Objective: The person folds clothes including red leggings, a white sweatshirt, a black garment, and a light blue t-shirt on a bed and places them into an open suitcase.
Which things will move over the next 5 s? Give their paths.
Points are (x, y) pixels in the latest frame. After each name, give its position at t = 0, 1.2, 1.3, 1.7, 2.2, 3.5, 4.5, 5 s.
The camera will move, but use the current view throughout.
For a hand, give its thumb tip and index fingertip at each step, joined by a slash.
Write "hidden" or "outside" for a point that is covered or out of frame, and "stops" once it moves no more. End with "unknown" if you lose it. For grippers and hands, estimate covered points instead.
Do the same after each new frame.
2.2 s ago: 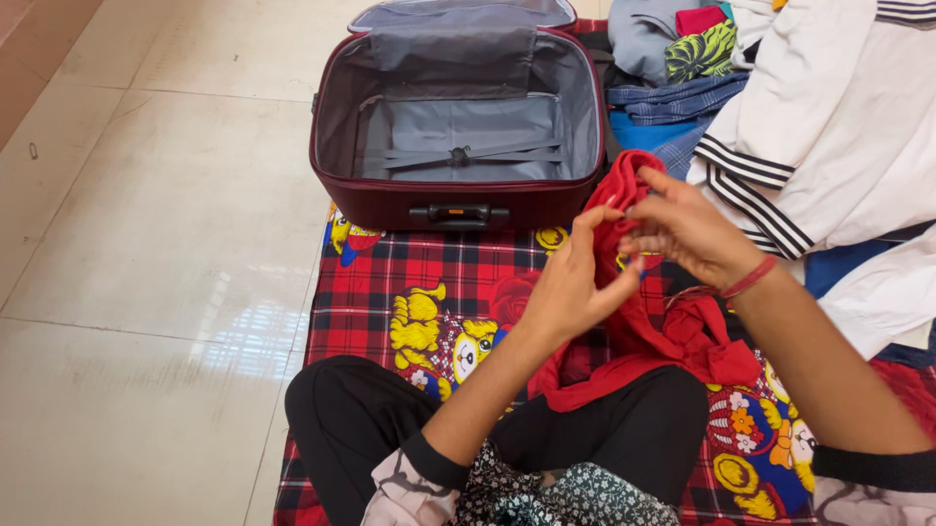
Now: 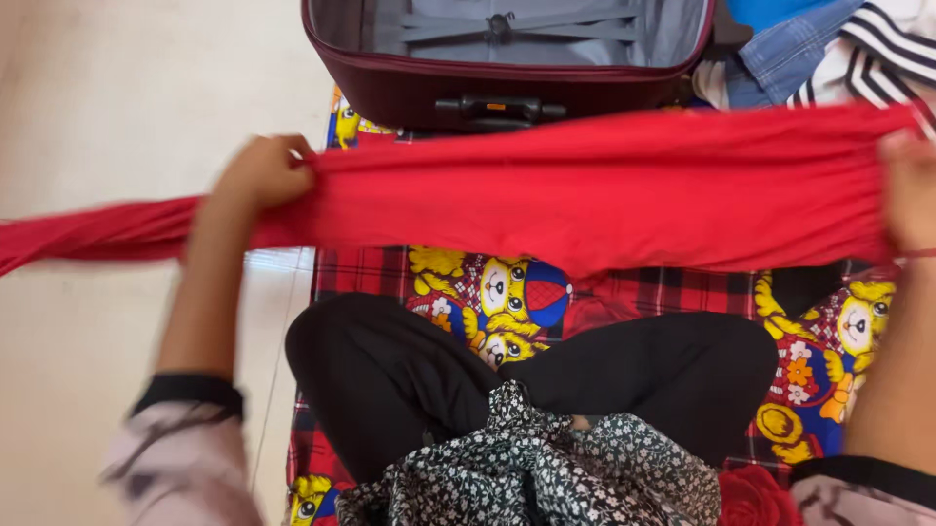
red leggings: (556, 197) (521, 221) (511, 219) (534, 232) (533, 239) (531, 225) (526, 226) (523, 228)
left hand: (297, 173)/(302, 156) (343, 283)/(324, 263) (333, 280)/(321, 274) (296, 326)/(303, 311) (273, 246)/(266, 244) (266, 240)/(249, 252) (247, 235)/(220, 222) (319, 355)/(313, 333)

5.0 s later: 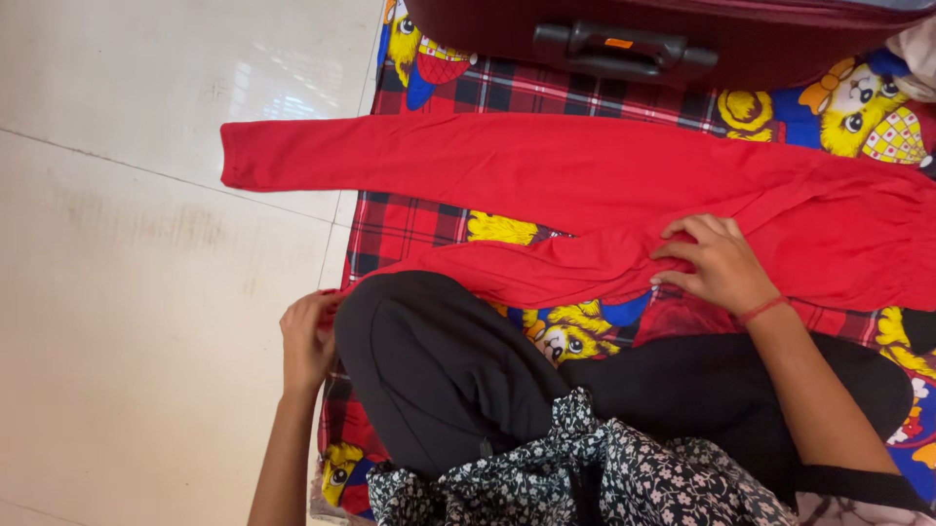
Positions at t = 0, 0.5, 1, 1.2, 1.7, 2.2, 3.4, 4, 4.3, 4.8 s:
red leggings: (622, 212) (623, 207) (603, 192) (593, 182) (608, 185) (612, 190) (647, 230) (710, 202) (726, 210) (735, 213)
left hand: (344, 323)/(338, 298) (245, 253)/(246, 254) (229, 196)/(218, 184) (210, 159)/(203, 150) (237, 166)/(201, 164) (219, 166)/(221, 162) (483, 130)/(468, 97) (585, 286)/(596, 247) (558, 221)/(552, 193) (565, 195)/(529, 184)
right hand: (658, 285)/(658, 257) (665, 216)/(670, 212) (665, 136)/(663, 132) (666, 130)/(668, 128) (673, 134)/(681, 118) (763, 152)/(762, 151) (729, 137)/(644, 155) (752, 179)/(774, 183) (874, 208)/(876, 212) (889, 237)/(933, 241)

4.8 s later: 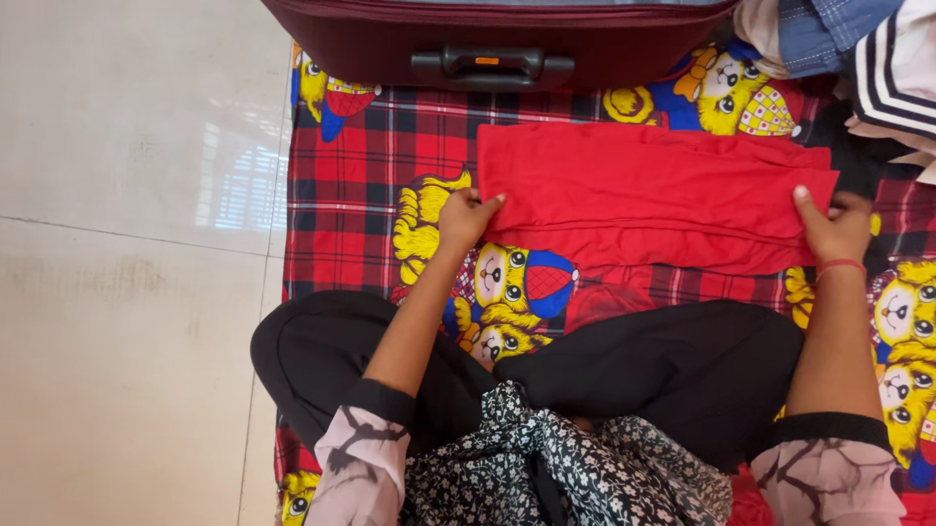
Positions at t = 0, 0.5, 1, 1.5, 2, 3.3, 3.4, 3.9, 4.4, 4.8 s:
red leggings: (658, 194) (611, 197) (602, 205) (667, 208) (679, 214) (700, 207) (707, 204) (682, 210) (720, 195) outside
left hand: (505, 200)/(475, 197) (445, 177)/(431, 142) (468, 208)/(449, 146) (533, 206)/(533, 155) (567, 232)/(568, 187) (590, 281)/(576, 276) (591, 282)/(573, 274) (596, 280)/(595, 235) (613, 234)/(600, 202) (595, 36)/outside
right hand: (800, 196)/(839, 194) (744, 203)/(773, 202) (623, 213)/(663, 171) (590, 182)/(587, 169) (771, 206)/(764, 205) (622, 124)/(643, 114) (637, 129)/(662, 111) (734, 235)/(731, 238) (783, 199)/(775, 168) outside

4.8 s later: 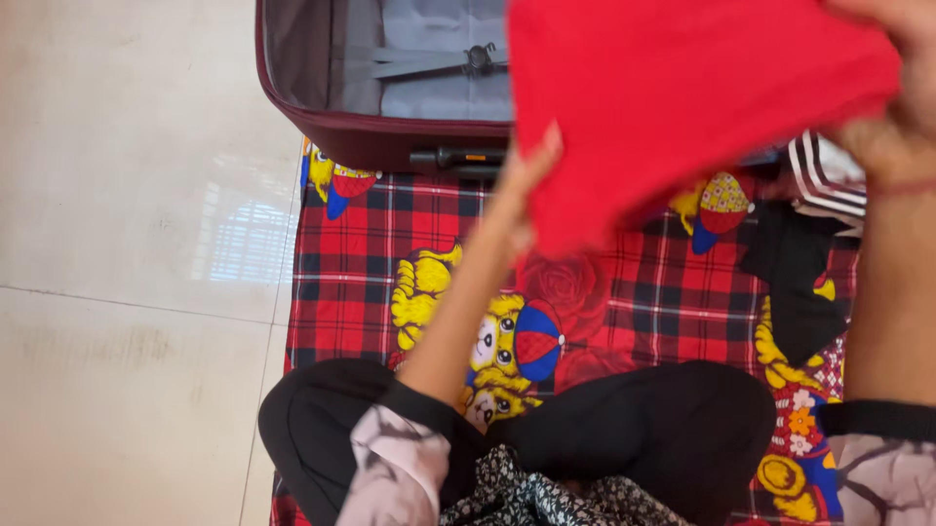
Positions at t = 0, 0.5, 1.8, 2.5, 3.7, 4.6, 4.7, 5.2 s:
red leggings: (680, 95) (552, 37) (548, 97) stops
white sweatshirt with striped trim: (826, 175) (826, 175) outside (693, 227) (633, 290) (611, 306) (614, 310) (646, 292)
maroon suitcase: (424, 80) (424, 80) (424, 80) (424, 80) (424, 80) (453, 99) (453, 102) (457, 131)
left hand: (554, 138)/(551, 106) (484, 49)/outside (460, 290)/(463, 274) (509, 335)/(500, 305) (453, 345)/(433, 290) (416, 160)/(458, 150) (419, 161)/(458, 153) (495, 352)/(487, 327)
right hand: (826, 5)/outside (610, 22)/outside (918, 141)/outside (492, 464)/(484, 416) (773, 325)/(793, 311) (734, 304)/(720, 303) (734, 294)/(724, 292) (795, 252)/(816, 230)

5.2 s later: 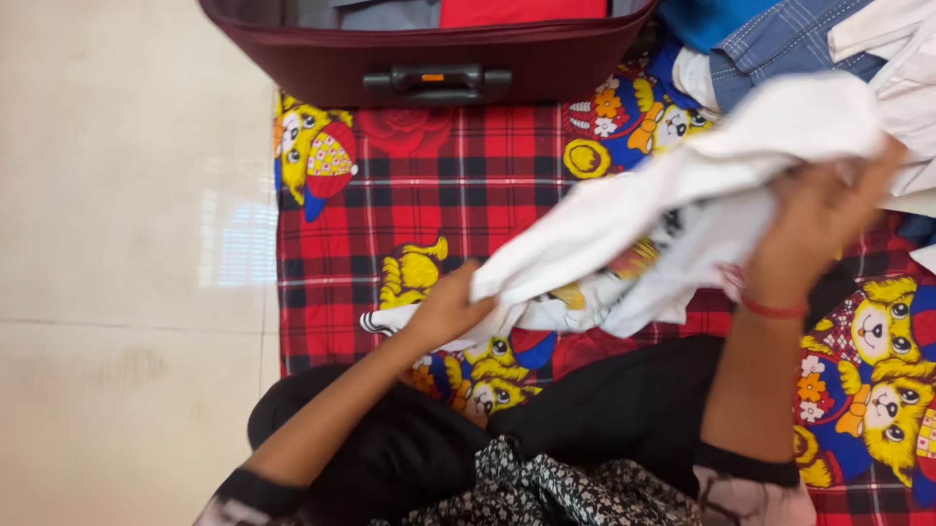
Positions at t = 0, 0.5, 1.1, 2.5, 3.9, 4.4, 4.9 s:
white sweatshirt with striped trim: (643, 226) (460, 238) (490, 266) (526, 213) (518, 228) (513, 233) (511, 238)
left hand: (491, 303)/(483, 280) (347, 309)/(317, 295) (346, 294)/(329, 252) (342, 316)/(335, 305) (347, 309)/(327, 269) (320, 352)/(309, 328) (346, 333)/(337, 260)
right hand: (801, 161)/(825, 135) (612, 259)/(648, 195) (755, 234)/(772, 220) (754, 233)/(758, 227) (726, 329)/(724, 286) (748, 341)/(724, 313) (717, 331)/(715, 314)

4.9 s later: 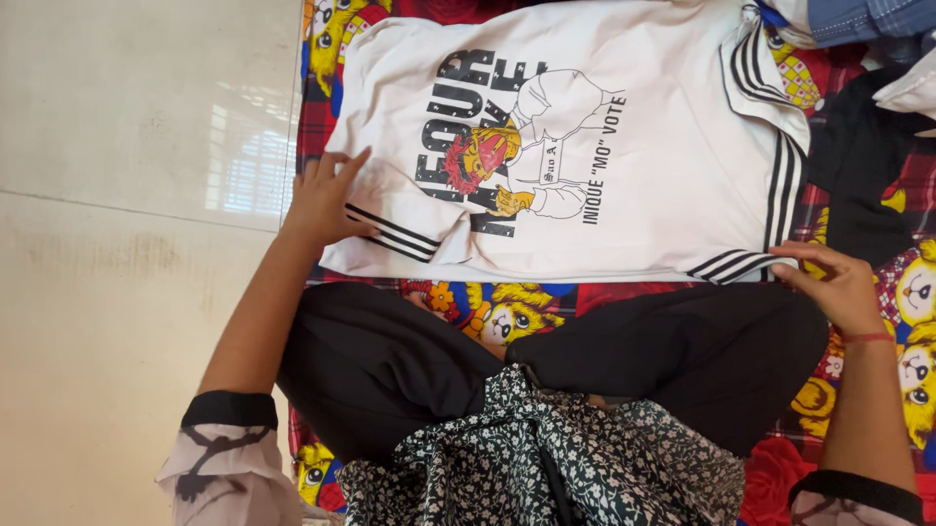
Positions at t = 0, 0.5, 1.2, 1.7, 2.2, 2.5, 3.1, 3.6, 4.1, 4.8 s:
white sweatshirt with striped trim: (563, 146) (561, 149) (555, 131) (560, 135) (553, 135) (556, 140) (536, 132) (540, 127) (551, 125) (554, 139)
left hand: (373, 239)/(365, 157) (368, 181)/(363, 175) (347, 219)/(305, 199) (326, 200)/(321, 191) (344, 270)/(343, 240) (354, 263)/(350, 231) (349, 202)/(340, 199) (311, 117)/(371, 150) (369, 171)/(346, 152) (348, 190)/(299, 172)
right hand: (776, 270)/(778, 252) (760, 250)/(762, 236) (788, 223)/(802, 216) (813, 224)/(811, 232) (524, 178)/(529, 138) (416, 147)/(413, 114) (500, 7)/outside (425, 164)/(418, 153) (456, 154)/(468, 124) (671, 163)/(694, 137)

